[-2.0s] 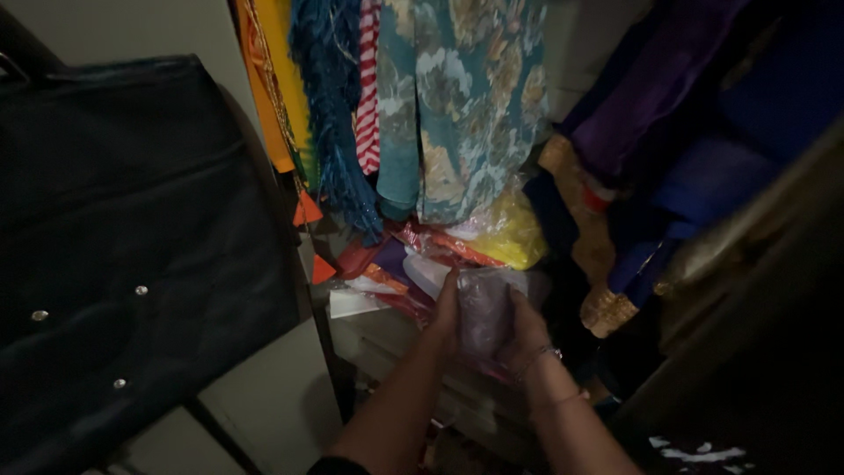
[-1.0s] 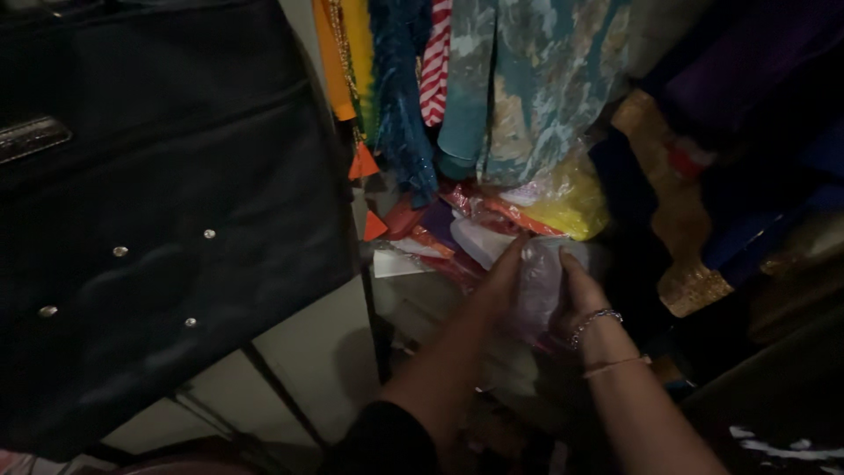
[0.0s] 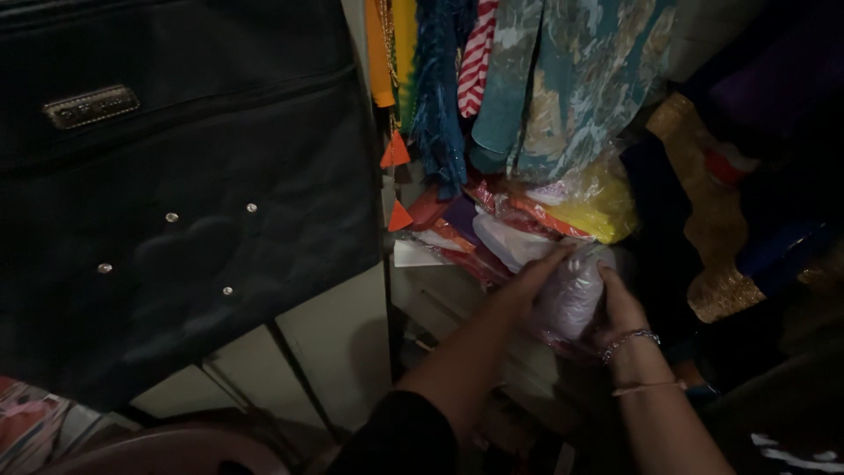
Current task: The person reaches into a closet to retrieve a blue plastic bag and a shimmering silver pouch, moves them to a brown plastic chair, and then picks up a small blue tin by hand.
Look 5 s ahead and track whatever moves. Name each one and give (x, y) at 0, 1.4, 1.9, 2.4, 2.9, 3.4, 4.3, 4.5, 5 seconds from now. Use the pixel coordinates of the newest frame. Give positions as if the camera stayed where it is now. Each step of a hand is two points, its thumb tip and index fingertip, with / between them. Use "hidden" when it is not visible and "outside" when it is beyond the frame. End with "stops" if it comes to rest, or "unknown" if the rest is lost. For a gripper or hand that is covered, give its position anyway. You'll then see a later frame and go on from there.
shimmering silver quilted zip pouch: (575, 290) (574, 293) (576, 293) (577, 295) (582, 297) (587, 296) (575, 313) (576, 314) (575, 323)
left hand: (571, 244)/(574, 264) (574, 248)/(591, 265) (575, 249)/(592, 270) (572, 255)/(584, 272) (576, 264)/(585, 278) (579, 265)/(589, 278) (549, 289)/(559, 292) (549, 298)/(566, 304) (565, 292)/(577, 306)
right hand: (601, 264)/(579, 272) (601, 267)/(577, 273) (602, 268)/(583, 277) (607, 272)/(598, 281) (609, 275)/(604, 281) (615, 281)/(609, 278) (604, 309)/(601, 301) (602, 310)/(603, 300) (600, 331)/(601, 314)

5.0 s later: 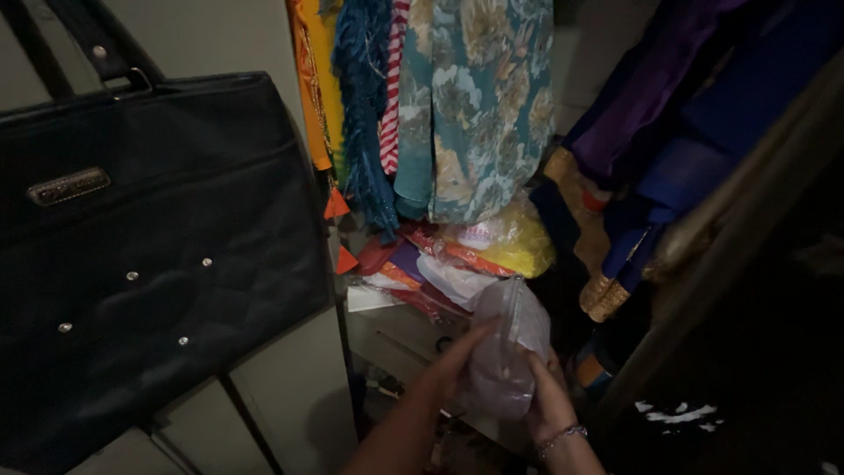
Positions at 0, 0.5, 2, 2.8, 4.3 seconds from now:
shimmering silver quilted zip pouch: (506, 347) (502, 349) (504, 374) (498, 386) (482, 396)
left hand: (492, 320)/(509, 332) (488, 334)/(493, 341) (478, 308)/(500, 314) (454, 299)/(497, 307) (449, 360)/(478, 364)
right hand: (526, 350)/(529, 336) (519, 351)/(530, 340) (524, 380)/(537, 362) (523, 393)/(537, 365) (504, 408)/(512, 371)

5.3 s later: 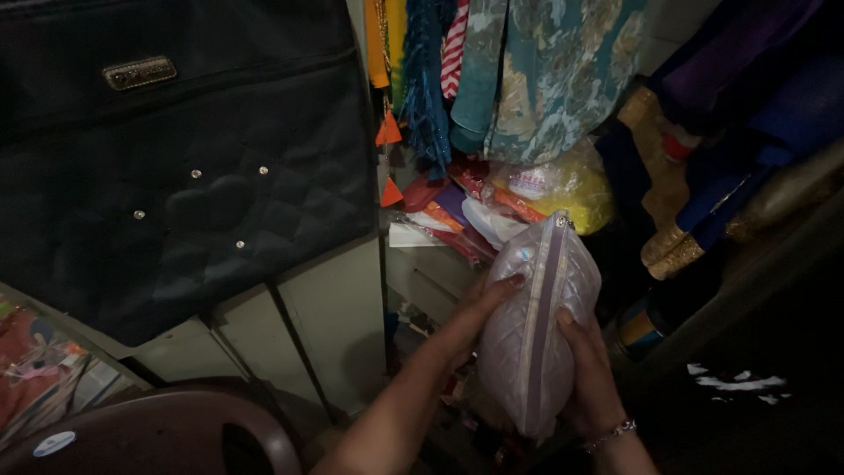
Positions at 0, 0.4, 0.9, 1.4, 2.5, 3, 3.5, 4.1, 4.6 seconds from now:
shimmering silver quilted zip pouch: (541, 325) (543, 313) (503, 311) (463, 313) (321, 385) (252, 415) (200, 459) outside outside
left hand: (516, 278)/(517, 266) (521, 324)/(494, 261) (484, 330)/(459, 272) (448, 340)/(411, 280) (291, 411)/(266, 365) (219, 446)/(205, 399) outside/(167, 457) outside outside
right hand: (566, 312)/(558, 293) (566, 302)/(557, 282) (525, 299)/(513, 289) (487, 301)/(472, 292) (338, 362)/(334, 336) (264, 390)/(276, 352) (205, 439)/(229, 388) outside/(204, 470) outside

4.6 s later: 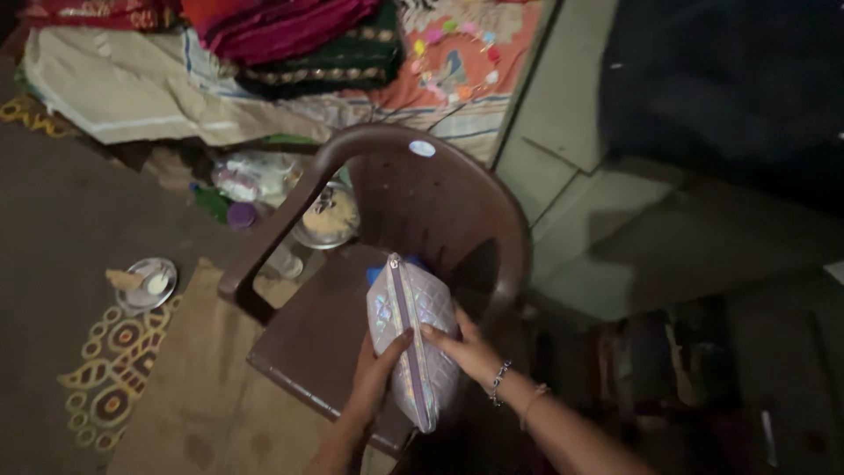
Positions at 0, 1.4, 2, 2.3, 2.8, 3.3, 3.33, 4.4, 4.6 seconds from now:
shimmering silver quilted zip pouch: (413, 340) (375, 344) (383, 354) (383, 357) (384, 352) (378, 353) stops
left hand: (404, 333)/(394, 318) (380, 342)/(371, 341) (386, 350)/(373, 346) (385, 354)/(371, 352) (387, 356)/(378, 348) (383, 359)/(366, 352) (382, 357)/(365, 349) (461, 280)/(457, 263) (512, 275)/(513, 259)
right hand: (425, 331)/(446, 300) (385, 326)/(387, 330) (394, 340)/(392, 352) (390, 344)/(388, 358) (397, 370)/(392, 353) (402, 393)/(385, 361) (400, 389)/(384, 359) (468, 274)/(462, 268) (529, 268)/(519, 252)

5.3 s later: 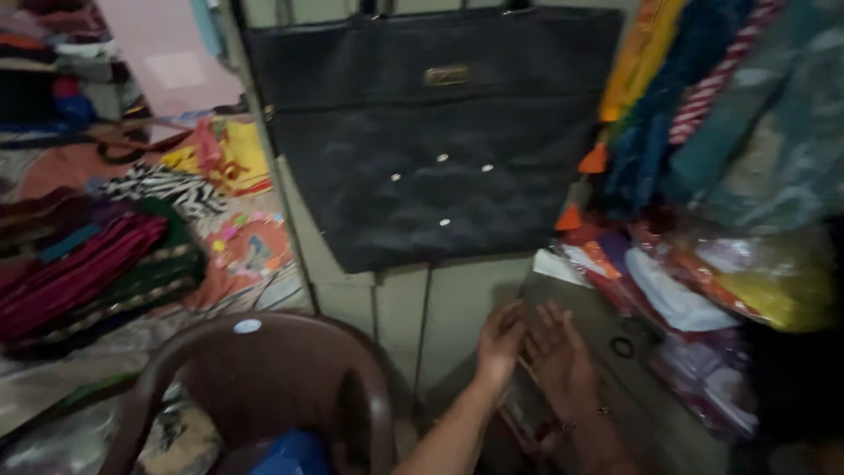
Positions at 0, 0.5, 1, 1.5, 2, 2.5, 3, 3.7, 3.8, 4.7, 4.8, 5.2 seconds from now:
left hand: (520, 322)/(519, 302) (610, 311)/(613, 295) (687, 324)/(687, 311) (764, 351)/(760, 338) outside outside outside outside outside outside outside outside
right hand: (570, 315)/(547, 302) (698, 323)/(667, 304) (771, 359)/(750, 338) (833, 373)/(839, 357) outside outside outside outside outside outside outside outside

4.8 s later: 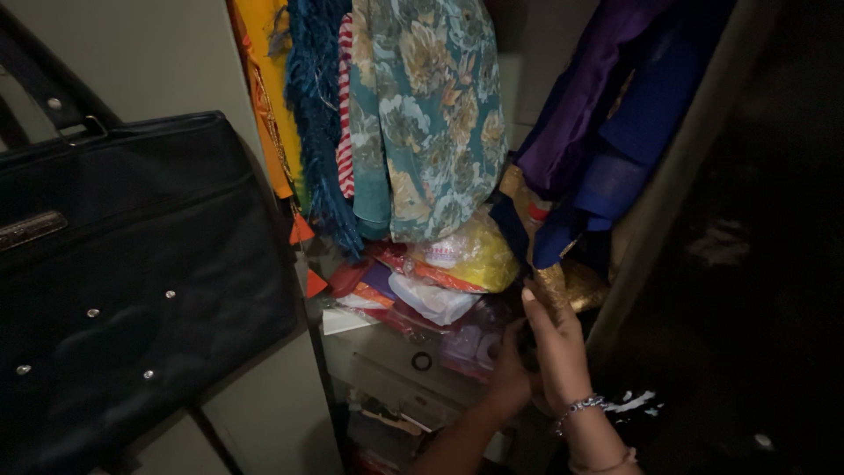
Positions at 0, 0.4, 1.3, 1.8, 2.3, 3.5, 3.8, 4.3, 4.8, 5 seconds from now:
small blue tin with black lid: (529, 348) (527, 345) (536, 328) (532, 332) (522, 315) (457, 335) (442, 341) (423, 339) (384, 353) (363, 368)
left hand: (560, 373)/(525, 319) (560, 370)/(522, 318) (547, 341)/(522, 314) (527, 328)/(511, 311) (528, 329)/(498, 295) (423, 320)/(429, 301) (404, 324)/(412, 309) (378, 321)/(393, 313) (328, 352)/(352, 337) (303, 363)/(331, 350)
right hand: (529, 294)/(532, 281) (524, 298)/(535, 278) (516, 311)/(543, 284) (510, 314)/(544, 289) (502, 310)/(543, 291) (486, 306)/(465, 310) (463, 311)/(437, 313) (445, 319)/(425, 320) (406, 320)/(375, 323) (380, 334)/(346, 344)

